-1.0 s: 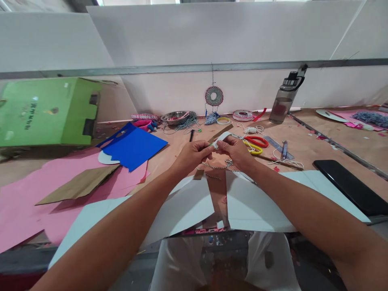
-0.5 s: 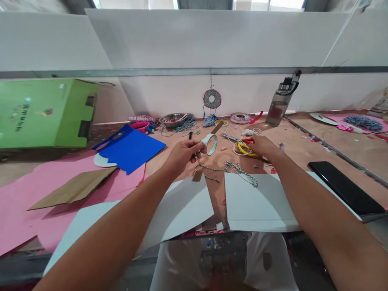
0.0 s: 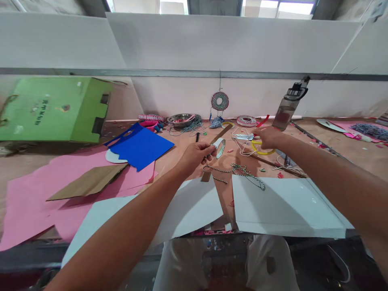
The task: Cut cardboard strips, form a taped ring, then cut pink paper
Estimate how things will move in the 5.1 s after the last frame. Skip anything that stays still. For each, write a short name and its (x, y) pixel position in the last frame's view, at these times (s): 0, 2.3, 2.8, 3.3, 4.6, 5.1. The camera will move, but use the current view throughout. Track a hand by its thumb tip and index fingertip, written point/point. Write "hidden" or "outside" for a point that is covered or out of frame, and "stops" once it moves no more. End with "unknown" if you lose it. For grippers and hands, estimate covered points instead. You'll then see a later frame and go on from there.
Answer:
red and yellow scissors: (257, 140) (296, 138) (260, 131) (244, 158) (239, 160) (238, 161)
white tape roll: (219, 148) (221, 152) (218, 150) (210, 143) (214, 147) (213, 149)
left hand: (218, 148)/(216, 156) (222, 154)/(219, 161) (216, 150)/(215, 156) (206, 143)/(207, 147) (211, 140)/(212, 144) (211, 141)/(212, 144)
right hand: (260, 147)/(254, 138) (276, 119)/(286, 127) (254, 141)/(248, 131) (236, 161)/(245, 168) (230, 164)/(236, 168) (231, 166)/(236, 169)

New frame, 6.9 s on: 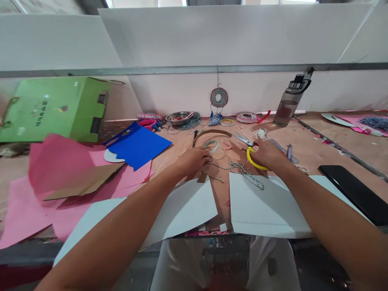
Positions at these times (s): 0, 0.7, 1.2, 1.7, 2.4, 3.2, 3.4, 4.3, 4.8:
red and yellow scissors: (255, 150) (265, 155) stops
long brown cardboard strip: (207, 132) (194, 133) (192, 132) (190, 134) (201, 131) (203, 134) (204, 133) (205, 133) (187, 143)
left hand: (212, 160)/(210, 164) (211, 158)/(212, 164) (210, 159)/(213, 162) (208, 159)/(215, 158) (211, 146)/(209, 141) (219, 153)/(220, 156) (214, 146)/(216, 151) (222, 152)/(224, 153) (218, 156)/(223, 157)
right hand: (252, 154)/(254, 149) (233, 153)/(228, 154) (191, 111)/(190, 111) (181, 113)/(179, 111) (220, 142)/(215, 142) (217, 147)/(220, 150) (219, 143)/(223, 140) (221, 148)/(219, 148) (221, 148)/(221, 151)

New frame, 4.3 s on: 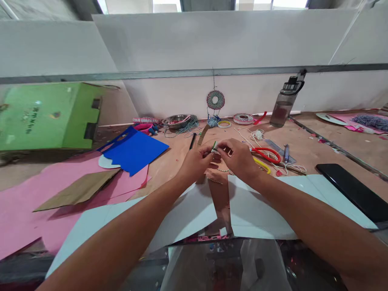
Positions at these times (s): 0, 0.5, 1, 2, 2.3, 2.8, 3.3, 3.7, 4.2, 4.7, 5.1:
long brown cardboard strip: (202, 136) (185, 146) (184, 147) (189, 145) (188, 146) (191, 146) (192, 145) (178, 150) (178, 144) (171, 139) (181, 147)
left hand: (220, 154)/(222, 155) (216, 159)/(222, 159) (216, 159)/(221, 159) (217, 158)/(222, 161) (217, 158)/(222, 161) (218, 158)/(222, 162) (219, 158)/(222, 162) (215, 159)/(220, 162) stops
right hand: (219, 150)/(217, 150) (219, 151)/(218, 153) (219, 151)/(218, 154) (221, 150)/(220, 154) (221, 150)/(220, 154) (221, 150)/(220, 154) (222, 150)/(220, 152) (221, 155)/(219, 155) (222, 156)/(222, 156) (220, 154)/(219, 154) (222, 153)/(220, 153)

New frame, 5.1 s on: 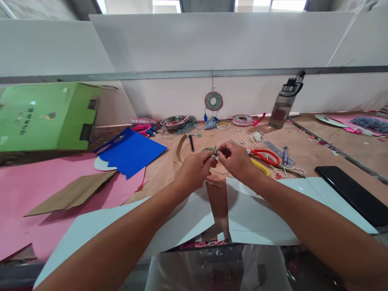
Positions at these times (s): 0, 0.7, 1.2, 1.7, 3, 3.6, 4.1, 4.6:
long brown cardboard strip: (179, 150) (168, 142) (175, 152) (185, 144) (200, 170) (200, 173) (200, 173) (206, 172)
left hand: (213, 160)/(217, 165) (213, 164)/(218, 163) (215, 161)/(220, 164) (213, 157)/(215, 160) (209, 159)/(208, 163) (207, 163)/(213, 166) (211, 165)/(208, 170) (209, 163)/(212, 162)
right hand: (220, 155)/(218, 155) (220, 160)/(220, 161) (222, 157)/(222, 157) (226, 151)/(229, 151) (225, 145)/(226, 150) (220, 154)/(224, 158) stops

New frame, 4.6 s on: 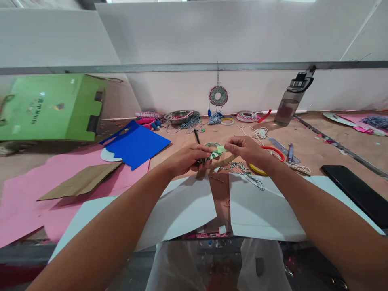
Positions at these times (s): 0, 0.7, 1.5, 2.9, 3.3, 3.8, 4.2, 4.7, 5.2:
long brown cardboard strip: (209, 166) (216, 164) (218, 140) (221, 129) (222, 128) (221, 125) (219, 125) (217, 141) (219, 137)
left hand: (212, 157)/(216, 156) (215, 159)/(216, 161) (218, 160)/(219, 163) (218, 156)/(219, 156) (217, 155)/(217, 156) (215, 156)/(217, 156) (211, 141)/(207, 126) (210, 151)/(215, 137) (215, 148)/(219, 145)
right hand: (224, 147)/(227, 154) (221, 154)/(226, 157) (218, 159)/(218, 157) (217, 156)/(219, 158) (218, 155)/(219, 157) (251, 119)/(237, 129) (236, 128)/(234, 137) (229, 135)/(222, 145) (228, 136)/(227, 145)

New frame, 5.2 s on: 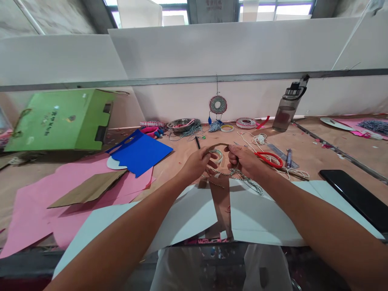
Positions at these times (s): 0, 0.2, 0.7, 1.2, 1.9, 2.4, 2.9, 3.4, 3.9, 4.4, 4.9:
white tape roll: (214, 158) (214, 158) (214, 158) (214, 158) (214, 158) (214, 158) (221, 147) (226, 139) (230, 134) (224, 125) (230, 134)
long brown cardboard strip: (218, 145) (218, 141) (219, 147) (215, 135) (208, 130) (190, 140) (187, 142) (187, 142) (190, 143) (196, 142) (207, 138)
left hand: (215, 154)/(219, 151) (208, 143)/(215, 148) (212, 149)/(219, 154) (200, 144)/(204, 145) (189, 138)/(192, 142) (180, 143)/(179, 145) (179, 144)/(175, 147) (181, 145)/(177, 147) (182, 144)/(177, 147) (183, 140)/(182, 146) (195, 142)/(195, 147)
right hand: (227, 143)/(227, 151) (228, 144)/(229, 151) (226, 143)/(227, 152) (227, 147)/(221, 150) (230, 147)/(223, 148) (230, 163)/(221, 157) unknown

